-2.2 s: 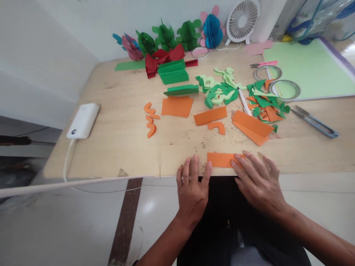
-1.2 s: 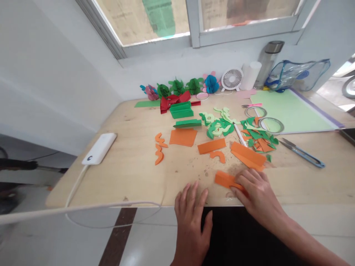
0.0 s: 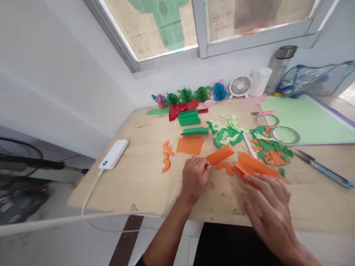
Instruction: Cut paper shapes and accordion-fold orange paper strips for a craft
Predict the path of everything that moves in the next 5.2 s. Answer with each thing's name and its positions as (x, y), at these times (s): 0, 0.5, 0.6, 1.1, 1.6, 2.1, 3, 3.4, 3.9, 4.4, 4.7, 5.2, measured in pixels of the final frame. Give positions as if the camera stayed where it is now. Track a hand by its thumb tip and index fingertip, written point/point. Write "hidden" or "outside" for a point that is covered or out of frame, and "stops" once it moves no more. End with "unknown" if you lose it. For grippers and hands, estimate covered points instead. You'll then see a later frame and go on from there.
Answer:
flat narrow orange paper strip: (220, 155) (241, 147) stops
orange paper sheet: (190, 146) (190, 146) (190, 146) (191, 145) (191, 144) (185, 153) (222, 200) (218, 198) (188, 181) (192, 182) stops
left hand: (208, 165)/(209, 169) (199, 150)/(198, 149) (195, 152)/(193, 150) (197, 153)/(196, 153) (193, 154)/(196, 153) (186, 157)/(187, 161) (204, 208)/(208, 204) (204, 217)/(210, 211) (173, 197)/(177, 196) (181, 201)/(185, 198) (182, 201)/(185, 199) (182, 198)/(185, 199)
right hand: (248, 197)/(242, 189) (247, 209)/(238, 201) (243, 212)/(234, 204) (239, 213)/(229, 207) (237, 216)/(230, 210) (240, 216)/(231, 207) (242, 215)/(236, 214) (238, 212)/(230, 210) (213, 196)/(206, 188) (243, 185)/(236, 174) (250, 168)/(247, 164) (221, 189)/(213, 184)

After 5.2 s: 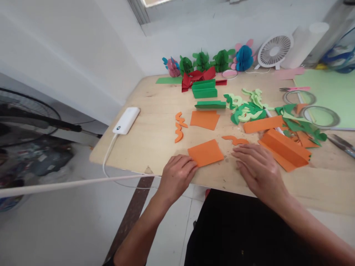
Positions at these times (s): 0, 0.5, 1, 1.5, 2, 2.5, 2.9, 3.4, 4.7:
orange paper sheet: (206, 153) (203, 153) (204, 153) (203, 154) (203, 154) (203, 155) (203, 155) (202, 154) (255, 181)
left hand: (197, 166)/(198, 167) (195, 165)/(196, 169) (193, 157)/(192, 150) (192, 157)/(191, 149) (192, 157)/(191, 149) (188, 153)/(190, 156) (197, 170)/(200, 161) (192, 170)/(195, 177) (239, 188)/(248, 187)
right hand: (241, 162)/(232, 157) (216, 157)/(214, 159) (215, 159)/(213, 158) (215, 159)/(213, 159) (215, 159)/(213, 159) (216, 159)/(213, 159) (215, 159)/(213, 159) (214, 161)/(212, 160) (277, 194)/(273, 194)

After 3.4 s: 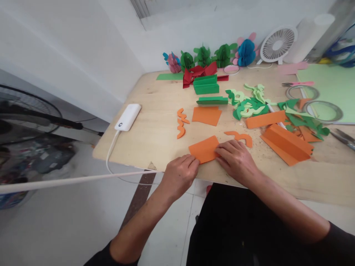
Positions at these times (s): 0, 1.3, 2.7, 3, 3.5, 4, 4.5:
orange paper sheet: (204, 149) (257, 175) (255, 173) stops
left hand: (195, 165)/(197, 172) (241, 182)/(250, 181) (260, 202)/(264, 186) (260, 206)/(262, 185) (259, 204)/(261, 184) stops
right hand: (216, 156)/(215, 155) (278, 187)/(275, 187) (269, 175)/(267, 167) (269, 176)/(266, 168) (268, 176)/(266, 169) (268, 176)/(266, 170) (271, 175)/(268, 171)

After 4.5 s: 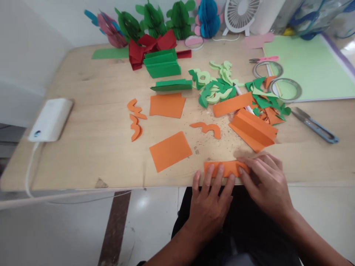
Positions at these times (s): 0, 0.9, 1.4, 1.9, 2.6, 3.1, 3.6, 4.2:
orange paper sheet: (226, 168) (225, 169) (225, 169) (226, 168) (225, 168) (227, 169) (226, 169) (256, 136)
left hand: (230, 195)/(232, 177) (232, 194)/(233, 176) (230, 193)/(232, 177) (229, 193)/(233, 177) (223, 193)/(226, 178) (222, 201)/(215, 176) (219, 192)/(220, 174) (196, 175)/(204, 159)
right hand: (242, 169)/(238, 165) (244, 166)/(241, 162) (249, 168)/(246, 162) (246, 189)/(241, 177) (243, 187)/(236, 175) (242, 189)/(235, 175) (238, 185)/(232, 169) (267, 152)/(262, 144)

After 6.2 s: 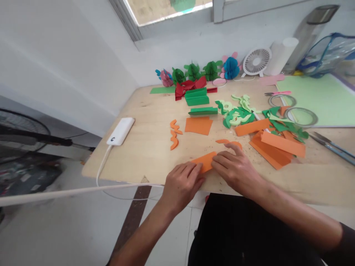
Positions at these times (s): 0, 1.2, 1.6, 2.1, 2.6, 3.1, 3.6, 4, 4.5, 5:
orange paper sheet: (204, 163) (242, 178) stops
left hand: (202, 175)/(204, 169) (225, 185)/(227, 173) (247, 209)/(247, 189) (246, 208)/(246, 187) (245, 208)/(245, 187) (245, 207)/(245, 187) (244, 205)/(245, 187) stops
right hand: (220, 164)/(217, 172) (256, 178)/(252, 168) (256, 180)/(252, 173) (255, 180)/(252, 176) (255, 180)/(252, 176) (255, 180)/(252, 177) (256, 179)/(253, 177) (256, 178)/(254, 177) (259, 181)/(254, 176) (259, 180)/(253, 177)

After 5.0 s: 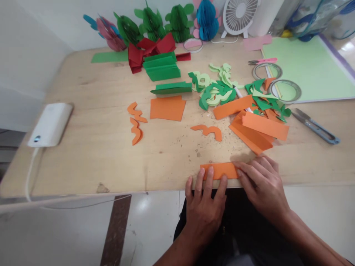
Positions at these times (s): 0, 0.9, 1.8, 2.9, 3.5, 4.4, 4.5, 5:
orange paper sheet: (220, 171) (219, 171) (221, 171) (224, 178) (222, 179) (255, 125) (257, 123) (265, 126)
left hand: (224, 194)/(225, 178) (221, 193)/(225, 177) (221, 193)/(225, 178) (201, 199)/(202, 181) (206, 194)/(209, 176) (169, 124)/(172, 124) (166, 122)/(171, 124) (164, 119)/(171, 120)
right hand: (240, 171)/(234, 168) (239, 169)/(234, 166) (248, 188)/(241, 177) (239, 192)/(232, 179) (229, 170)/(233, 175) (250, 142)/(251, 133) (245, 150)/(245, 140) (239, 164)/(234, 156)

